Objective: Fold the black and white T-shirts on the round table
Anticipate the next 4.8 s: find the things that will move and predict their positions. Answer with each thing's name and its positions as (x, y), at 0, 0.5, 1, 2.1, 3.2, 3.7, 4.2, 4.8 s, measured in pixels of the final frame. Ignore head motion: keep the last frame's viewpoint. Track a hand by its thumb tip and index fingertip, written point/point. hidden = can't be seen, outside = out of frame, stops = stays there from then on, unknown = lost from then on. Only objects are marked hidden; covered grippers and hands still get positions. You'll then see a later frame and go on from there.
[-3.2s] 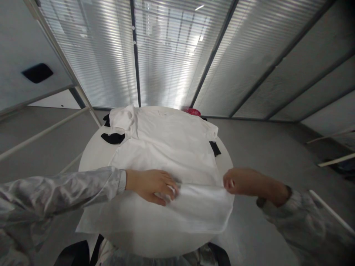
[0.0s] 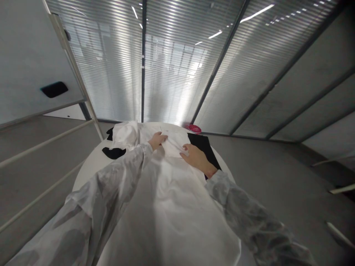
white T-shirt: (169, 177) (166, 177) (161, 179) (159, 180) (162, 168) (160, 172) (160, 170) (160, 168)
right hand: (181, 153)/(182, 150) (190, 173)/(191, 167) (181, 169)/(180, 168) outside/(176, 252) (191, 121)/(191, 121) (189, 147)/(188, 143) (201, 207)/(199, 194) (194, 235)/(186, 233)

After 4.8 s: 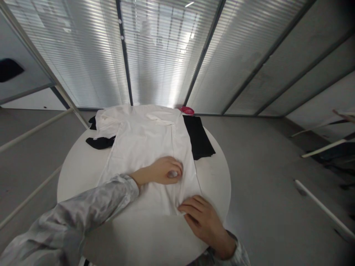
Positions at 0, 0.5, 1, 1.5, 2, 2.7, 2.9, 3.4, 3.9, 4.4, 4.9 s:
left hand: (180, 179)/(180, 178) (179, 175)/(181, 164) (179, 171)/(181, 164) (176, 163)/(180, 159) (172, 154)/(174, 144) unknown
right hand: (187, 210)/(180, 209) (194, 186)/(197, 178) (198, 192)/(200, 184) (193, 196)/(189, 179) (182, 184)/(177, 166) (165, 127)/(164, 126) (160, 122)/(162, 123) (152, 128)/(152, 127) (158, 128)/(160, 121) (160, 126)/(161, 122) (160, 126)/(161, 121)

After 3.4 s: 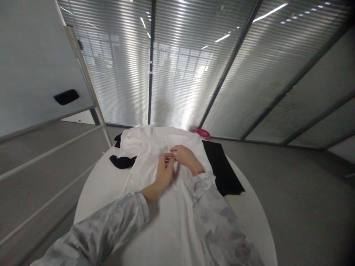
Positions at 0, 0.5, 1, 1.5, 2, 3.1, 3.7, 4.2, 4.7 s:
white T-shirt: (166, 177) (168, 178) (169, 175) (171, 175) (170, 176) (166, 181) (166, 182) (166, 182) (170, 185)
left hand: (173, 158)/(173, 156) (176, 153)/(173, 153) (176, 130)/(173, 128) (178, 131)/(178, 129) (178, 137)/(177, 133) (137, 132)/(130, 132) (141, 133)/(136, 131) (143, 126)/(141, 124) (185, 143)/(187, 131)
right hand: (172, 152)/(171, 151) (177, 152)/(180, 145) (179, 150)/(180, 146) (180, 150)/(181, 146) (177, 153)/(180, 145) (188, 160)/(185, 156) stops

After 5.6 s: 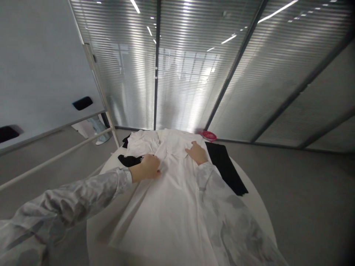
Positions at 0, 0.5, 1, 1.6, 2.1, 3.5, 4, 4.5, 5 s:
white T-shirt: (175, 181) (175, 181) (177, 185) (180, 185) (182, 185) stops
left hand: (160, 171)/(156, 165) (153, 189)/(150, 187) (161, 189)/(155, 192) (168, 192)/(166, 191) (161, 178)/(155, 179) (169, 180)/(167, 175) (168, 180)/(167, 175) (168, 179)/(167, 174) (163, 173)/(157, 169)
right hand: (188, 149)/(191, 143) (192, 145)/(193, 139) (169, 162)/(166, 160) (181, 162)/(175, 160) (176, 166)/(174, 162) (199, 141)/(199, 142) (194, 141)/(196, 141) (189, 140)/(190, 136) (199, 163)/(204, 154)

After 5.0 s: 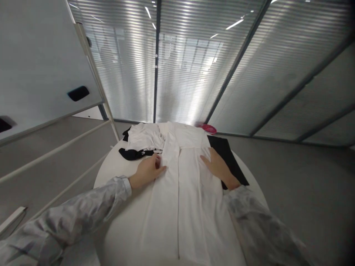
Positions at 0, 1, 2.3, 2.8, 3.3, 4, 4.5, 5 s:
white T-shirt: (185, 176) (189, 182) (189, 182) (189, 181) (195, 182) (187, 161) (185, 153) (184, 149)
left hand: (166, 167)/(160, 163) (157, 236)/(152, 234) (151, 227)/(157, 225) (156, 217)/(161, 218) (159, 188)/(163, 194) (167, 139)/(168, 142) (171, 138)/(166, 137) (167, 136)/(164, 133)
right hand: (202, 157)/(206, 148) (221, 231)/(217, 215) (228, 232)/(218, 220) (235, 215)/(228, 208) (266, 205)/(255, 206) (215, 147)/(212, 147) (206, 143)/(208, 141) (208, 137)/(211, 131)

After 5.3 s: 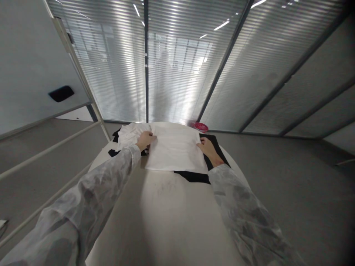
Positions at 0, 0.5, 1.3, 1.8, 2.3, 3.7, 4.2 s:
white T-shirt: (176, 147) (175, 147) (175, 168) (172, 170) stops
left hand: (155, 138)/(153, 139) (159, 149)/(153, 149) (145, 181)/(139, 180) (172, 166)/(173, 154) (160, 160)/(155, 147) (157, 159)/(155, 161) (156, 157)/(150, 162)
right hand: (198, 144)/(199, 140) (198, 158)/(201, 154) (206, 183)/(206, 180) (179, 162)/(178, 151) (188, 154)/(194, 144) (188, 162)/(191, 150) (189, 162)/(191, 150)

